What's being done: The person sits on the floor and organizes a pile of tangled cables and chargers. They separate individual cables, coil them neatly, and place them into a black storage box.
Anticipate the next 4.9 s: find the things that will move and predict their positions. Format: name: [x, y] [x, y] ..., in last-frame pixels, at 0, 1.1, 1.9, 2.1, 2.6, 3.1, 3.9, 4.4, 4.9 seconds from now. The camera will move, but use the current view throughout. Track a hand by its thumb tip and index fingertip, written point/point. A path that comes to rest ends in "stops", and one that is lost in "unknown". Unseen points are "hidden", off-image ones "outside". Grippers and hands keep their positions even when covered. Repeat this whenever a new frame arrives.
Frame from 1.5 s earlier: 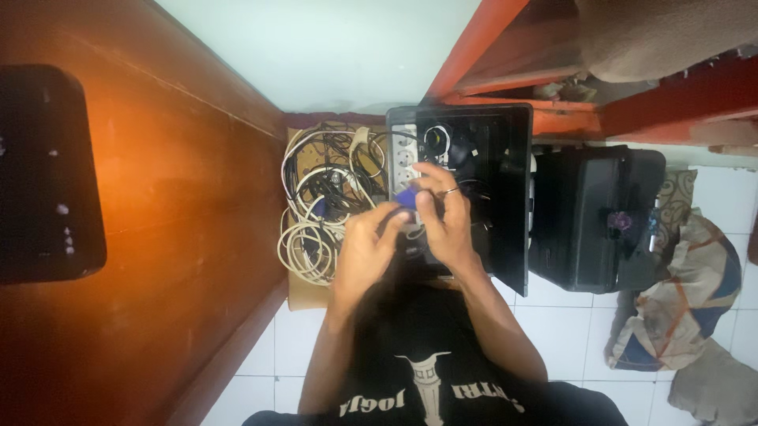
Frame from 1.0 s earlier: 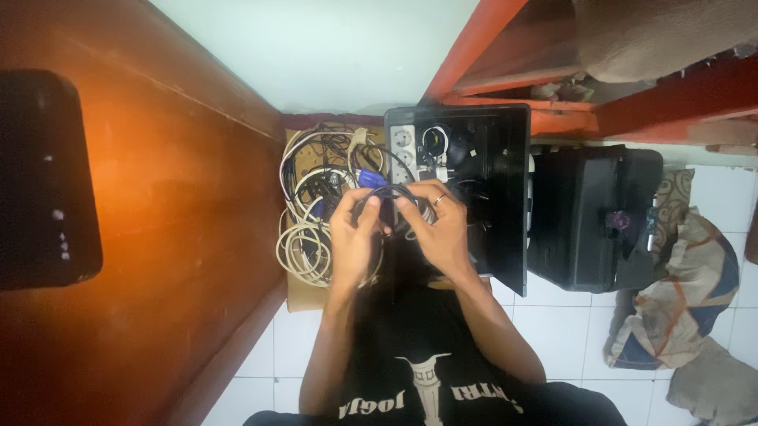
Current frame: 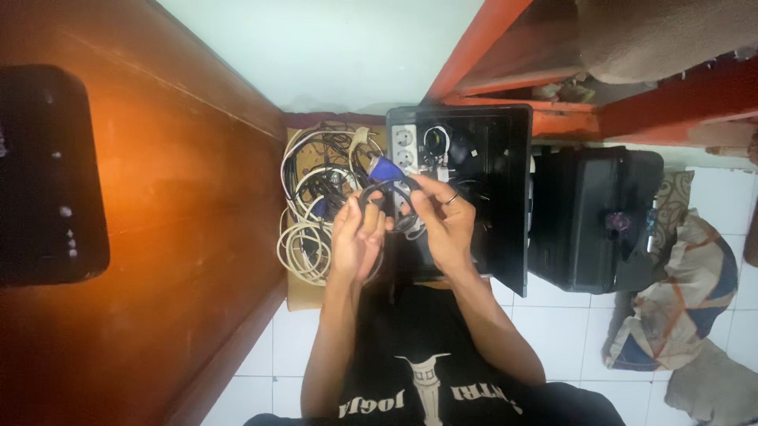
black VGA cable with blue connectors: [388, 193] [392, 202] [391, 200] [391, 201] [384, 210] [380, 202] [397, 201] [396, 204] [390, 221]
left hand: [351, 195]/[378, 193] [379, 209]/[383, 194] [369, 204]/[373, 191] [365, 204]/[371, 191] [356, 205]/[361, 190] [358, 191]/[358, 181] [355, 217]/[362, 181] [367, 218]/[373, 190] [391, 238]/[397, 242]
right hand: [414, 197]/[412, 179] [408, 200]/[410, 198] [403, 202]/[407, 186] [401, 209]/[404, 191] [401, 203]/[406, 192] [414, 203]/[410, 188] [409, 203]/[419, 196] [421, 204]/[428, 194] [395, 230]/[392, 221]

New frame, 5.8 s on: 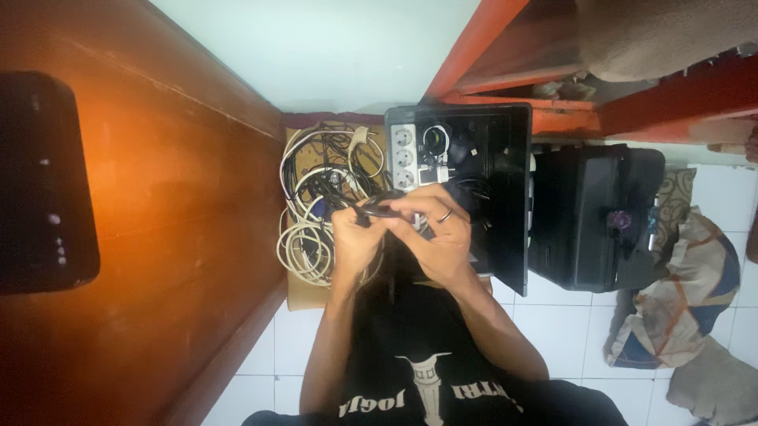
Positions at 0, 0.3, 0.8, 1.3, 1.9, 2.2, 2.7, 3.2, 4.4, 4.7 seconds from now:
black VGA cable with blue connectors: [373, 209] [366, 198] [375, 193] [374, 183] [371, 178] [380, 192] [383, 192] [377, 187] [367, 196] [361, 198]
left hand: [394, 214]/[395, 201] [384, 205]/[383, 199] [389, 203]/[397, 195] [392, 193]/[394, 184] [381, 189]/[393, 186] [400, 212]/[396, 218] [402, 211]/[401, 212] [392, 201]/[394, 205] [384, 210]/[384, 215] [377, 213]/[381, 220]
right hand: [389, 222]/[393, 207] [395, 212]/[392, 197] [401, 199]/[405, 196] [402, 193]/[400, 185] [394, 194]/[397, 190] [403, 178]/[409, 168] [414, 184]/[407, 188] [396, 193]/[397, 189] [390, 193]/[391, 192] [386, 200]/[383, 202]

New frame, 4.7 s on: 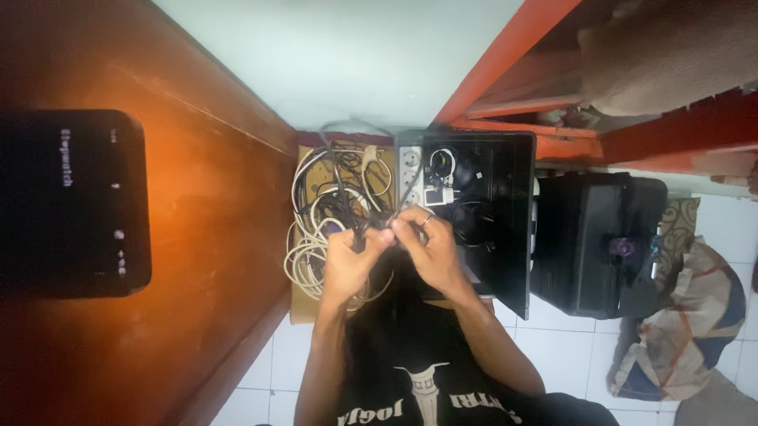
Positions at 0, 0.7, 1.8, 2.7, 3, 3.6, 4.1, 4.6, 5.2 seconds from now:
black VGA cable with blue connectors: [373, 220] [374, 210] [373, 211] [390, 215] [387, 216] [384, 215] [382, 211] [390, 228] [374, 217]
left hand: [387, 235]/[391, 242] [379, 216]/[383, 214] [373, 216]/[381, 213] [401, 219]/[403, 215] [395, 219]/[400, 215] [396, 221]/[404, 218] [392, 218]/[395, 224] [397, 243]/[398, 242] [371, 218]/[384, 226]
right hand: [397, 224]/[394, 225] [390, 226]/[389, 218] [403, 217]/[400, 212] [406, 228]/[399, 215] [411, 235]/[397, 217] [404, 225]/[394, 219] [416, 211]/[410, 200] [434, 203]/[427, 189] [400, 223]/[391, 223]

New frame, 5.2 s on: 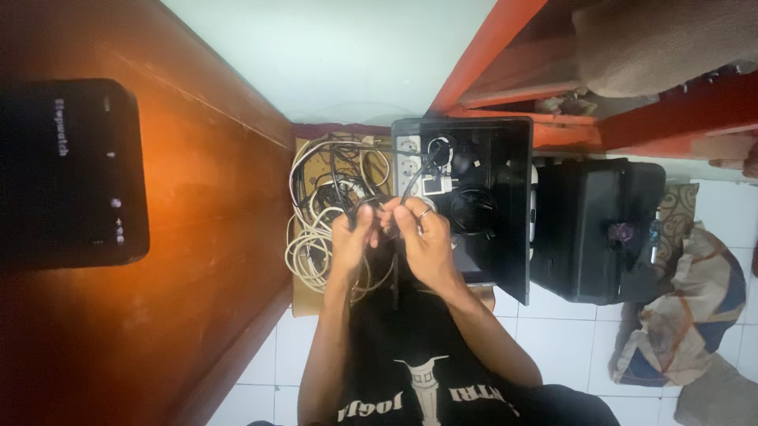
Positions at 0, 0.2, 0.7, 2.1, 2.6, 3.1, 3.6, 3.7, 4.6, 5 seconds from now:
black VGA cable with blue connectors: [372, 206] [369, 205] [371, 209] [370, 217] [363, 218] [394, 218] [403, 210] [405, 212] [380, 200] [391, 195]
left hand: [369, 207]/[383, 215] [363, 199]/[377, 205] [345, 190]/[369, 199] [332, 211]/[362, 207] [322, 211]/[352, 206] [364, 201]/[390, 212] [402, 224]/[406, 235] [400, 225]/[403, 241] [369, 187]/[359, 168] [383, 186]/[379, 169]
right hand: [397, 210]/[389, 211] [402, 204]/[387, 208] [402, 207]/[388, 215] [395, 199]/[386, 184] [401, 196]/[389, 195] [416, 204]/[404, 196] [416, 198]/[405, 177] [414, 200]/[403, 180] [410, 204]/[399, 203] [410, 200]/[403, 194]

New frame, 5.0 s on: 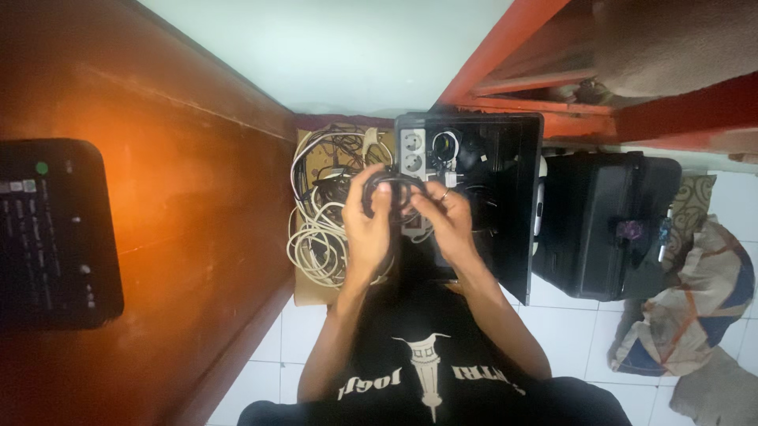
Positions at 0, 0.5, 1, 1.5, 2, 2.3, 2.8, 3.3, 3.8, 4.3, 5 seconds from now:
black VGA cable with blue connectors: [393, 194] [417, 190] [411, 203] [401, 213] [418, 216] [419, 220] [416, 218] [414, 215] [397, 221] [407, 220] [403, 210]
left hand: [385, 186]/[381, 167] [401, 203]/[392, 176] [395, 196]/[394, 167] [387, 200]/[396, 188] [399, 220]/[406, 201] [398, 215]/[411, 209] [391, 211]/[406, 209] [393, 209]/[403, 204] [388, 233]/[403, 206] [394, 221]/[398, 212] [405, 228]/[405, 204]
right hand: [413, 198]/[406, 192] [446, 185]/[443, 172] [430, 198]/[425, 183] [417, 202]/[412, 190] [431, 195]/[426, 184] [433, 203]/[426, 192] [428, 203]/[437, 198] [420, 216]/[426, 210] [404, 235]/[403, 223] [409, 231]/[413, 208] [422, 208]/[426, 201]

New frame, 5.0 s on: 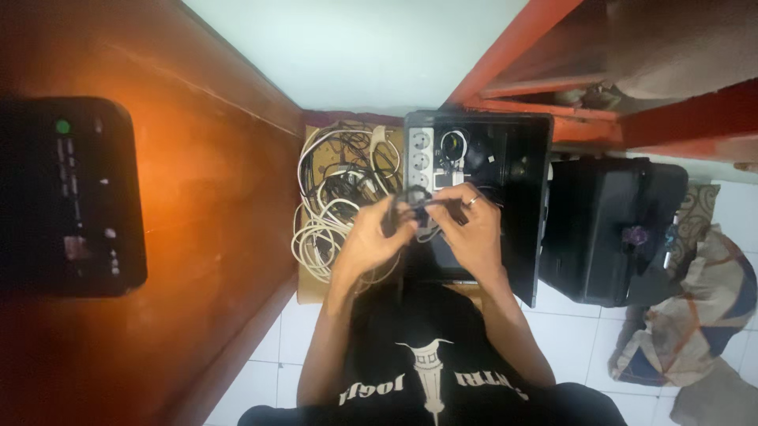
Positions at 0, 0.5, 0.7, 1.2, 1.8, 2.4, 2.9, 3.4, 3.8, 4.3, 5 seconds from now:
black VGA cable with blue connectors: [410, 208] [410, 202] [408, 199] [407, 196] [407, 186] [400, 183] [391, 183] [398, 188] [393, 193] [384, 197] [380, 203]
left hand: [412, 226]/[412, 202] [413, 206]/[416, 200] [422, 197]/[419, 200] [419, 208]/[421, 201] [423, 204]/[423, 205] [416, 200]/[414, 205] [407, 198]/[411, 196] [413, 209]/[413, 210] [415, 214]/[414, 214] [410, 214]/[409, 212] [402, 214]/[404, 211]
right hand: [429, 206]/[434, 199] [425, 200]/[434, 183] [423, 195]/[432, 184] [440, 191]/[450, 185] [434, 185]/[427, 187] [428, 191]/[424, 190] [427, 201]/[424, 202] [430, 184]/[420, 182] [428, 194]/[422, 201] [416, 200]/[418, 208] [423, 192]/[426, 198]

